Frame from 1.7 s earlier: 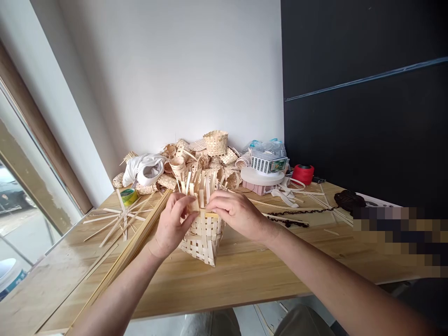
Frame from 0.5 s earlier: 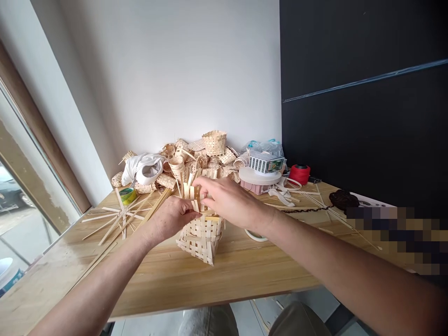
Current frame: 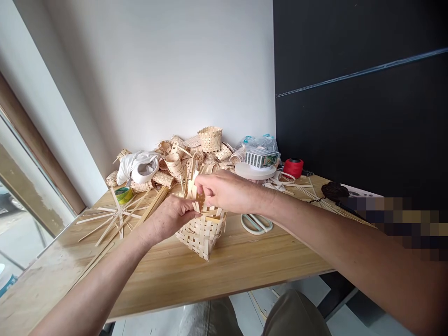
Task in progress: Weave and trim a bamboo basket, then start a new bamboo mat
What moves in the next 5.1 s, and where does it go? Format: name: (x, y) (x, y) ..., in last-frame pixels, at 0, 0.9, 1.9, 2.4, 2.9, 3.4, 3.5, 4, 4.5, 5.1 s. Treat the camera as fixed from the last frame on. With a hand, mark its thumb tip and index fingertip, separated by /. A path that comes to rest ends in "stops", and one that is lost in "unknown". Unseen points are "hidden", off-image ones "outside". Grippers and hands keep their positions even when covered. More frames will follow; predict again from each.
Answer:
unfinished woven bamboo basket: (200, 224) (205, 222) (198, 208) (195, 206) (194, 205) (194, 205) (195, 207) (204, 220) (212, 212) (211, 215)
left hand: (199, 212)/(192, 221) (208, 214)/(207, 217) (196, 205)/(194, 219) (200, 214)/(200, 225) (201, 210)/(199, 224) (199, 210)/(194, 224) (195, 209)/(191, 221) (194, 200)/(188, 207) (198, 196)/(197, 191) (196, 198)/(195, 197)
right hand: (210, 196)/(200, 196) (218, 206)/(228, 212) (201, 205)/(208, 189) (207, 215)/(205, 191) (208, 213)/(205, 188) (207, 212)/(205, 190) (204, 213)/(204, 189) (206, 216)/(213, 188) (207, 216)/(231, 188) (207, 220)/(232, 193)

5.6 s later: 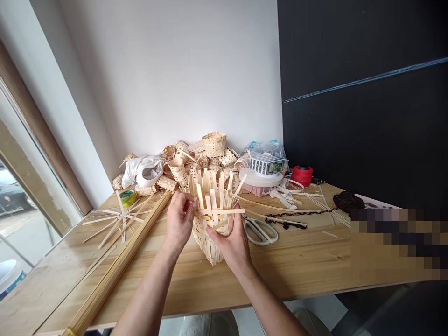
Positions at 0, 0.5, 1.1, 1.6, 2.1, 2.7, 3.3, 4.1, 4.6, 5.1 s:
unfinished woven bamboo basket: (214, 222) (211, 222) (207, 219) (206, 209) (205, 198) (201, 201) (202, 198) (202, 200) (202, 202) (208, 201)
left hand: (195, 202)/(194, 205) (197, 200)/(195, 194) (199, 205)/(197, 187) (200, 202)/(191, 186) (198, 193)/(189, 177) (189, 195)/(187, 183) (194, 202)/(187, 188) (195, 201)/(185, 188) (195, 201)/(182, 183) (187, 197)/(177, 182)
right hand: (209, 228)/(234, 199) (211, 224)/(231, 197) (215, 217)/(216, 195) (206, 204)/(216, 184) (208, 194)/(211, 175) (208, 196)/(209, 181) (205, 201)/(210, 180) (205, 200)/(210, 182) (209, 197)/(209, 185) (223, 189)/(214, 189)

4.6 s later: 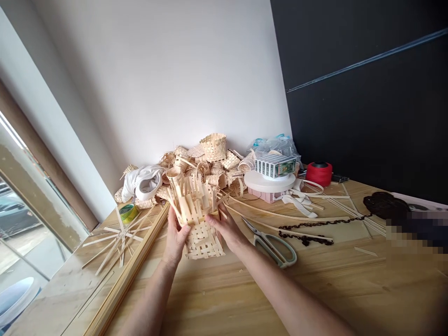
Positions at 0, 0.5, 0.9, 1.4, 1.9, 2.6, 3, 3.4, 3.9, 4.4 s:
unfinished woven bamboo basket: (198, 222) (208, 218) (205, 227) (207, 230) (196, 216) (200, 231) stops
left hand: (190, 222)/(176, 200) (181, 217)/(169, 200) (186, 225)/(178, 200) (209, 232)/(193, 209) (198, 216)/(188, 200) (205, 227)/(189, 209) (203, 226)/(189, 210) (202, 222)/(189, 210) (204, 223)/(189, 211) (205, 225)/(188, 211)
right hand: (206, 216)/(206, 199) (223, 203)/(214, 203) (226, 205)/(208, 206) (221, 208)/(201, 219) (212, 209)/(203, 214) (206, 214)/(203, 210) (202, 210)/(202, 212) (199, 209)/(202, 212) (200, 209)/(203, 217) (201, 212)/(202, 217)

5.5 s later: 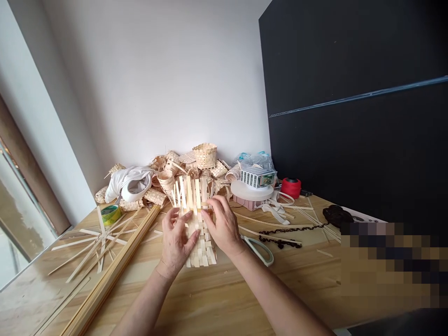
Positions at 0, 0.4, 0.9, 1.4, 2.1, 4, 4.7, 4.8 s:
unfinished woven bamboo basket: (197, 226) (195, 224) (196, 227) (196, 228) (181, 222) (153, 207) (158, 208) (158, 208)
white-handled scissors: (257, 248) (257, 248) (257, 248) (257, 248) (257, 248) hidden (204, 247) (200, 242)
left hand: (195, 228)/(191, 213) (191, 219)/(185, 225) (193, 218)/(186, 210) (195, 216)/(190, 205) (162, 214)/(163, 208) (146, 220)/(156, 210) (151, 225)/(165, 212) (152, 224)/(165, 211)
right hand: (204, 210)/(203, 206) (203, 210)/(202, 203) (203, 208)/(204, 207) (204, 210)/(205, 210) (200, 221)/(198, 219) unknown

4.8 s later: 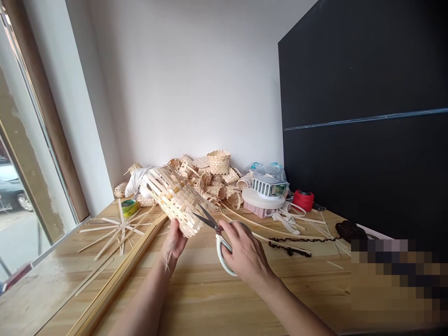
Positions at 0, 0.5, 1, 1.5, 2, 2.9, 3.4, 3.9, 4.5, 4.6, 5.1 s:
white-handled scissors: (220, 233) (216, 220) (218, 219) (219, 220) (216, 236) (219, 231) (219, 232) (221, 230) (216, 222) stops
left hand: (174, 215)/(184, 207) (178, 217)/(184, 206) (180, 216)/(185, 206) (179, 216)/(186, 206) (174, 212)/(172, 203) (180, 214)/(178, 204) (182, 215)/(178, 204) (182, 215)/(179, 205) (186, 217)/(181, 205) stops
right hand: (226, 241)/(218, 227) (220, 226)/(215, 215) (221, 223)/(216, 216) (221, 223)/(216, 218) (220, 240)/(217, 227) (220, 233)/(219, 226) (222, 234)/(218, 228) (221, 233)/(219, 228) (223, 226)/(217, 218) (222, 225)/(216, 219) (220, 226)/(217, 222)

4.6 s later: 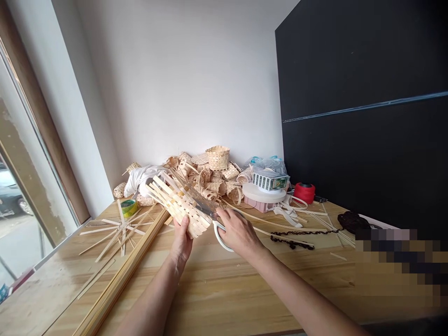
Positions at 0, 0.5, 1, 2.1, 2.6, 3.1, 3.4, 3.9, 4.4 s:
unfinished woven bamboo basket: (183, 204) (184, 206) (185, 207) (188, 207) (189, 207) (189, 207) (190, 204) (195, 204) (195, 206)
white-handled scissors: (215, 219) (215, 221) (216, 220) (219, 217) (219, 218) (225, 214) (223, 214) (227, 219) (225, 227)
left hand: (186, 215)/(180, 204) (186, 215)/(183, 206) (188, 215)/(182, 206) (189, 215)/(188, 206) (189, 216)/(191, 208) (187, 215)/(184, 206) (190, 216)/(185, 203) stops
right hand: (222, 222)/(216, 215) (220, 223)/(218, 219) (223, 225)/(219, 219) (227, 221)/(223, 215) (224, 221)/(222, 217) (224, 217)/(223, 214) (214, 214)/(219, 215) (221, 208)/(219, 216) (216, 214)/(216, 221)

